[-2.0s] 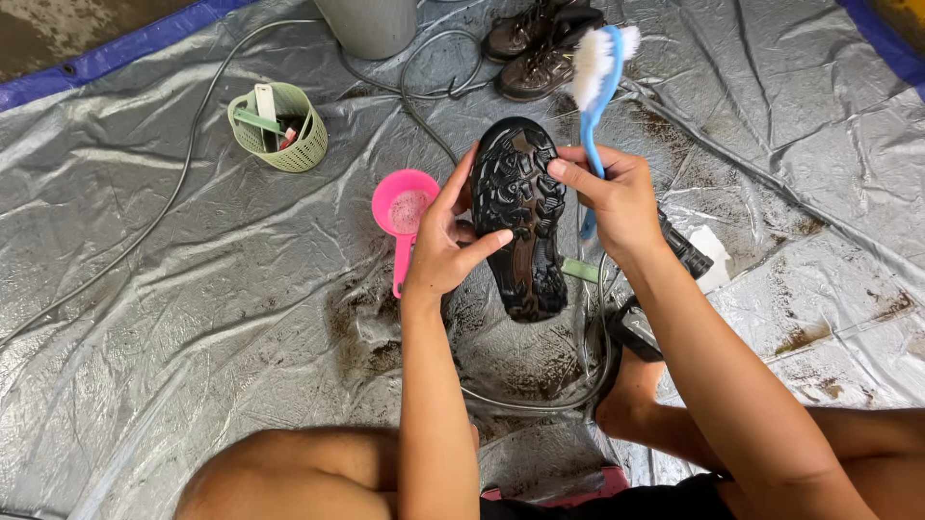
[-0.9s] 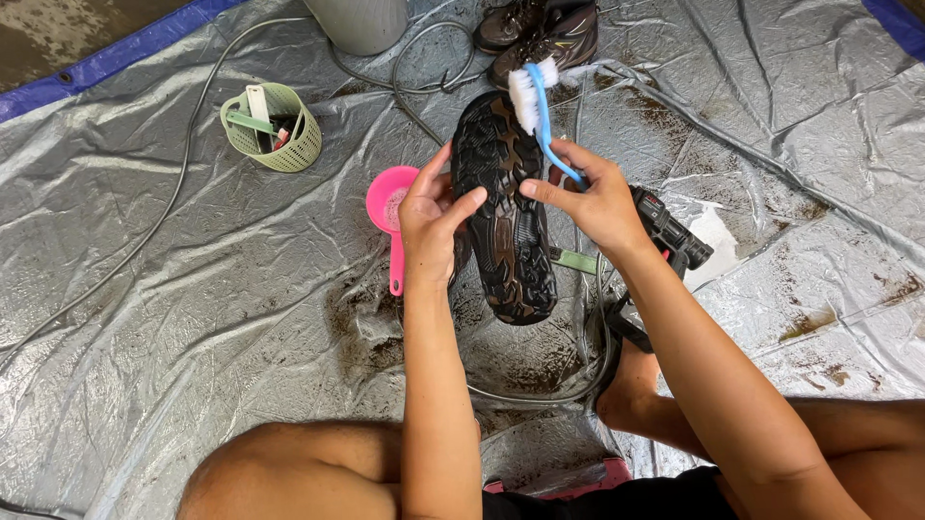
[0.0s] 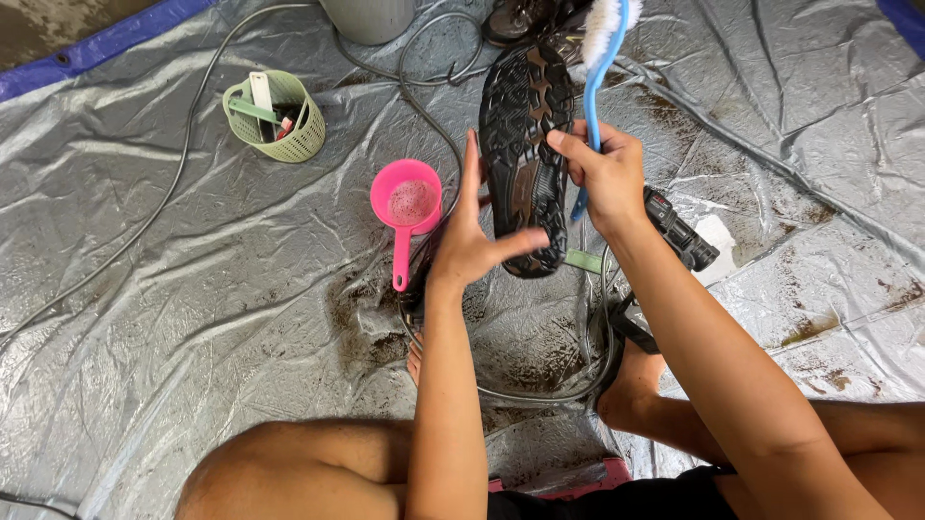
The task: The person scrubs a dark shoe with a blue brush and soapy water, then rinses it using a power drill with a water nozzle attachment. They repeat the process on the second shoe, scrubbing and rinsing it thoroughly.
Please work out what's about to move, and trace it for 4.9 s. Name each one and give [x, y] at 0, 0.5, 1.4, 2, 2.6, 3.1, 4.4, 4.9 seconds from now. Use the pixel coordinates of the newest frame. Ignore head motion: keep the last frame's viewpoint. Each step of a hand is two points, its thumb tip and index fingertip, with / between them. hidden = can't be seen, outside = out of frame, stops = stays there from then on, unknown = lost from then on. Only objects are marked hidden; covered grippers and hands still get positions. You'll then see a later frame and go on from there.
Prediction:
dark shoe with treaded sole: [526, 159] [533, 121] [508, 122] [532, 136] [550, 144] [552, 161] [556, 162] [562, 177]
blue scrub brush: [593, 98] [601, 71] [606, 121] [608, 118] [622, 135] [623, 125] [619, 144] [618, 141]
left hand: [553, 243]/[472, 134] [546, 210]/[480, 156] [515, 204]/[457, 152] [524, 217]/[476, 157] [526, 226]/[497, 151] [531, 236]/[513, 160] stops
right hand: [552, 137]/[564, 134] [558, 100]/[574, 108] [565, 132]/[595, 118] [562, 136]/[600, 111] [575, 165]/[622, 134] [581, 164]/[624, 129] [580, 181]/[623, 152] [578, 174]/[622, 145]

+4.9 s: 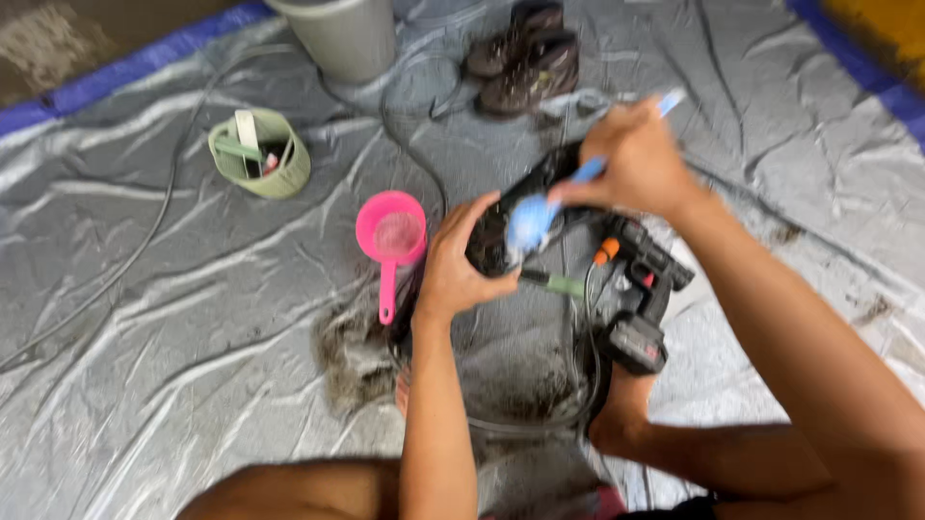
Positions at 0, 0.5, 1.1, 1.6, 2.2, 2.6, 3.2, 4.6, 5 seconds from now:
dark shoe with treaded sole: [539, 207] [548, 211] [547, 213] [552, 214] [544, 208] [539, 213] [544, 207] [550, 180] [540, 177]
blue scrub brush: [590, 172] [600, 184] [602, 169] [607, 171] [606, 170] [601, 168] [605, 168] [559, 208] [565, 226]
left hand: [513, 267]/[496, 196] [533, 275]/[513, 194] [520, 277]/[505, 197] [524, 275]/[509, 192] [519, 273]/[501, 192] [515, 274]/[501, 192] [518, 272]/[504, 187] [516, 264]/[430, 153] [513, 258]/[422, 154]
right hand: [554, 203]/[594, 176] [565, 224]/[610, 187] [564, 204]/[606, 170] [567, 210]/[612, 174] [569, 204]/[617, 171] [562, 201]/[612, 172] [564, 195]/[616, 170] [556, 210]/[510, 188] [557, 231]/[518, 215]

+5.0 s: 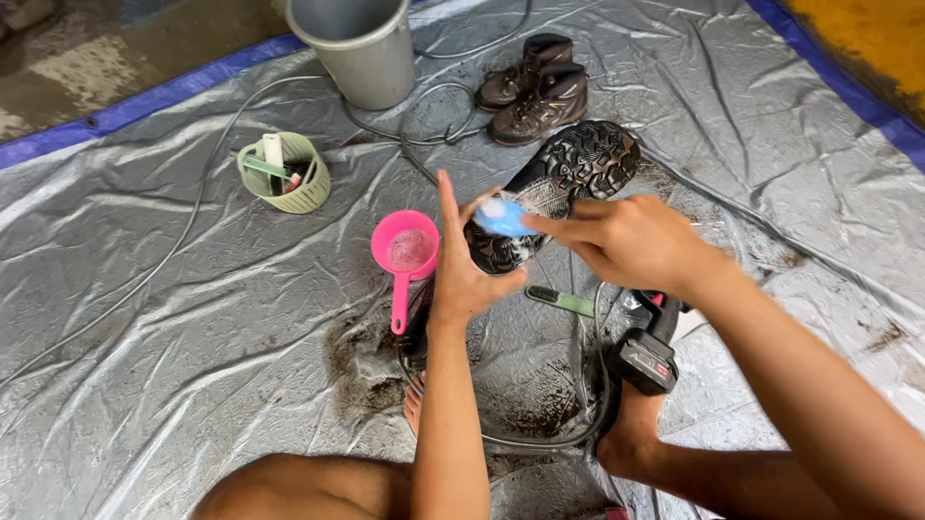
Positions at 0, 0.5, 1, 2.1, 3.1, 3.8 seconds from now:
dark shoe with treaded sole: [552, 191] [548, 194] [545, 195] [566, 206] [557, 208] [541, 211]
blue scrub brush: [575, 235] [602, 250] [617, 230] [621, 236] [596, 248] [599, 260]
left hand: [526, 266]/[444, 168] [526, 267]/[431, 176] [528, 264]/[435, 168] [548, 274]/[511, 188] [550, 270]/[481, 179] [544, 262]/[470, 170]
right hand: [568, 240]/[531, 225] [595, 259]/[556, 251] [601, 244]/[602, 248] [604, 248]/[559, 239] [575, 258]/[537, 243] [593, 269]/[541, 244]

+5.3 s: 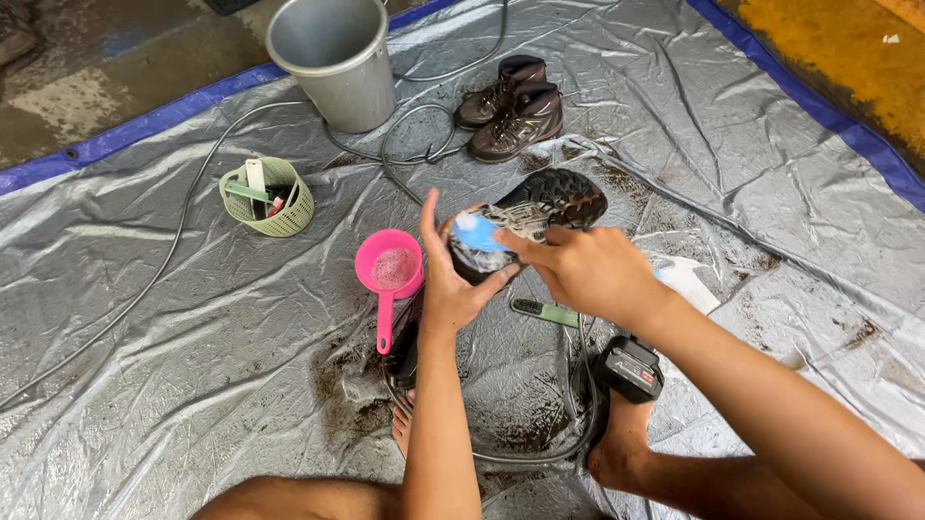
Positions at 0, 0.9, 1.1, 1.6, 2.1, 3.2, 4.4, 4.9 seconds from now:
dark shoe with treaded sole: [526, 220] [508, 210] [511, 209] [535, 207] [517, 227] [471, 238] [482, 238] [479, 239]
blue scrub brush: [552, 251] [580, 261] [634, 187] [633, 166] [611, 157] [565, 206] [600, 204] [593, 192]
left hand: [516, 273]/[431, 192] [489, 266]/[394, 188] [498, 268]/[407, 191] [531, 297]/[475, 192] [540, 264]/[469, 177] [479, 229]/[448, 218] [494, 230]/[464, 222] [485, 227]/[459, 220]
right hand: [531, 262]/[519, 257] [550, 265]/[527, 240] [585, 193]/[613, 166] [573, 175]/[596, 144] [550, 172]/[565, 137] [516, 234]/[543, 211] [541, 224]/[601, 219] [525, 216]/[588, 209]

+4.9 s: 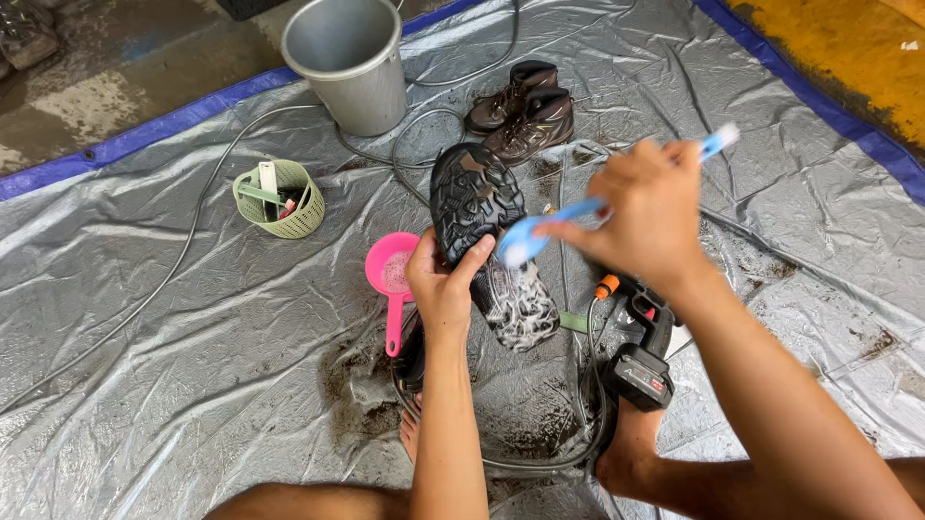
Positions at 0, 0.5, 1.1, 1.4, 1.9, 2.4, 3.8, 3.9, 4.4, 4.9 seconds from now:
dark shoe with treaded sole: [491, 246] [494, 245] [501, 244] [496, 246] [506, 254] [514, 256] [530, 254] stops
blue scrub brush: [607, 199] [627, 177] [613, 196] [594, 207] [619, 181] [621, 179] [624, 144] [613, 176] [619, 186] [646, 169]
left hand: [498, 233]/[472, 227] [505, 242]/[478, 230] [507, 244]/[482, 232] [504, 244]/[479, 232] [505, 250]/[455, 195] [515, 254]/[467, 197] [530, 263]/[482, 200] [533, 264]/[483, 199] [532, 266]/[483, 201] [528, 257]/[482, 197]
right hand: [538, 223]/[602, 216] [556, 200]/[625, 194] [540, 225]/[608, 214] [522, 243]/[584, 226] [534, 223]/[619, 202] [535, 221]/[617, 198] [619, 136]/[599, 172] [573, 191]/[576, 190] [564, 206]/[570, 190] [582, 173]/[637, 181]

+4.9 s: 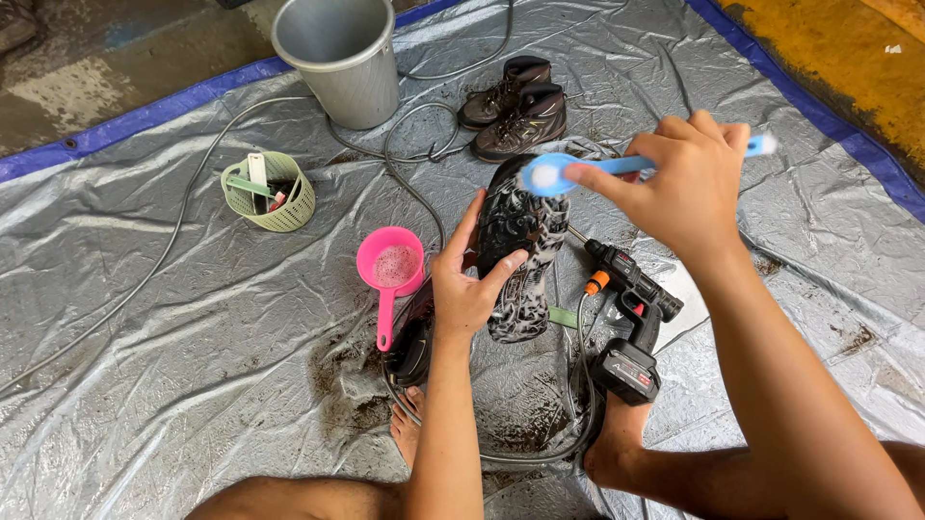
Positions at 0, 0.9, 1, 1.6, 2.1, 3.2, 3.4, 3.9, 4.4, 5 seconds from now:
dark shoe with treaded sole: [520, 246] [518, 247] [518, 245] [525, 256] [536, 255] [524, 255] [529, 258] [551, 195] [539, 196] [533, 189]
blue scrub brush: [640, 163] [571, 208] [598, 176] [607, 179] [623, 168] [571, 210] [591, 207] [632, 154] [607, 159] [586, 187]
left hand: [523, 250]/[477, 190] [519, 242]/[469, 181] [521, 237]/[475, 182] [528, 245]/[485, 189] [540, 244]/[499, 187] [524, 242]/[482, 194] [525, 237]/[485, 188] [592, 302]/[485, 202] [566, 278]/[485, 202] [562, 271]/[497, 217]
right hand: [577, 167]/[632, 176] [501, 237]/[560, 220] [534, 197]/[594, 186] [531, 197]/[601, 195] [550, 187]/[621, 181] [559, 207]/[557, 210] [523, 229]/[540, 224] [554, 173]/[564, 168] [575, 168]/[595, 130] [515, 213]/[576, 196]

